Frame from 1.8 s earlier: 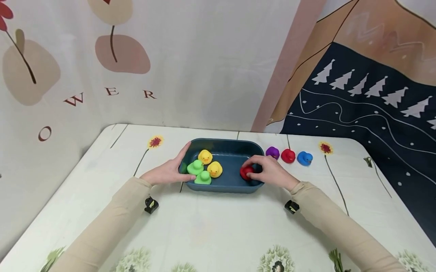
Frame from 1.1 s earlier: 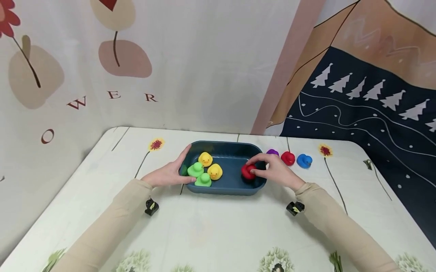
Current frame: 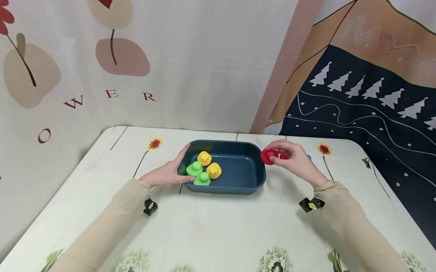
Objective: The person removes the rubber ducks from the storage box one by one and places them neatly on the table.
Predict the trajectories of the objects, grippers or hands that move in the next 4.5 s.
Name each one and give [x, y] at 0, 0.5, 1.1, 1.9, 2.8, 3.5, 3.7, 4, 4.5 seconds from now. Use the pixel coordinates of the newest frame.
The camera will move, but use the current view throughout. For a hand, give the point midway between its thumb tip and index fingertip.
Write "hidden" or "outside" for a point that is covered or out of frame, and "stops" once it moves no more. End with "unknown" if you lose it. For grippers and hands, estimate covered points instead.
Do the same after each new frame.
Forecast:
red rubber duck: [268, 156] [282, 156] [297, 154] [311, 154] [321, 155] [320, 161] stops
right hand: [263, 154] [276, 154] [292, 150] [309, 150] [318, 152] [317, 156] stops

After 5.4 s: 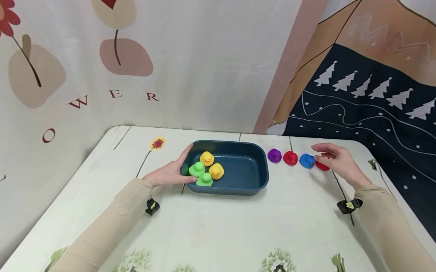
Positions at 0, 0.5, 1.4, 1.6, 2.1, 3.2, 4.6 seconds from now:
right hand: [309, 151] [295, 155] [283, 155] [278, 158] [263, 164] [235, 168] [211, 170]

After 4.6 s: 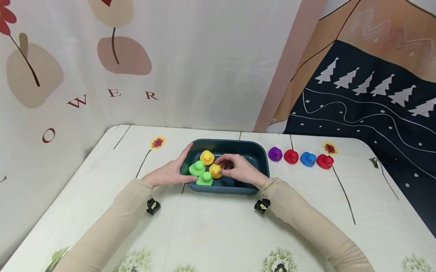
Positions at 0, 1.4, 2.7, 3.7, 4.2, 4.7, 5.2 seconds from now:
yellow rubber duck: [215, 172] [220, 173] [242, 171] [263, 161] [273, 159] [279, 161] [278, 166]
right hand: [211, 169] [214, 172] [238, 170] [260, 159] [270, 156] [276, 159] [275, 164]

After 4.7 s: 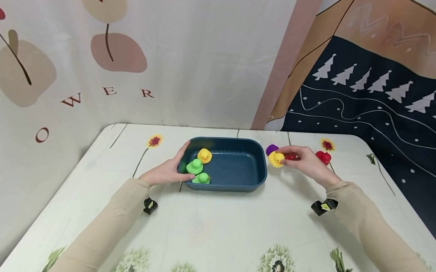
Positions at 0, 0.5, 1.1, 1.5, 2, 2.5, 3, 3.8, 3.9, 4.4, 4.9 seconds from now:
right hand: [273, 157] [273, 162] [273, 164] [272, 164] [277, 154] [269, 155] [259, 159] [240, 168] [237, 169] [225, 176] [210, 180]

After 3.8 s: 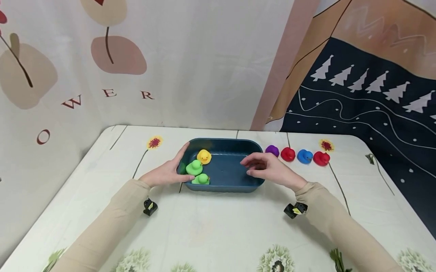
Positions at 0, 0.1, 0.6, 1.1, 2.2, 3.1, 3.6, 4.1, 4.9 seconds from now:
green rubber duck: [201, 179] [201, 179] [201, 179] [201, 179] [203, 180] [209, 176] [217, 172] [225, 168] [238, 163]
right hand: [239, 169] [236, 170] [224, 177] [209, 181] [199, 180] [204, 174] [212, 170] [221, 165] [236, 160]

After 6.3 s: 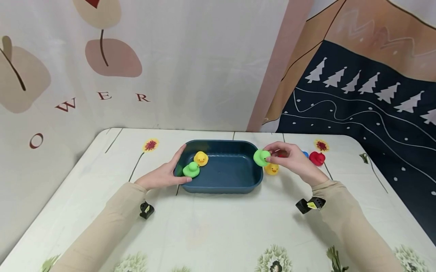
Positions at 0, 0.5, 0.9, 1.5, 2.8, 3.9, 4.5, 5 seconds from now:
green rubber duck: [262, 158] [274, 159] [281, 161] [287, 167] [288, 169] stops
right hand: [260, 155] [272, 155] [279, 158] [285, 164] [286, 167] [280, 161] [272, 158] [266, 153]

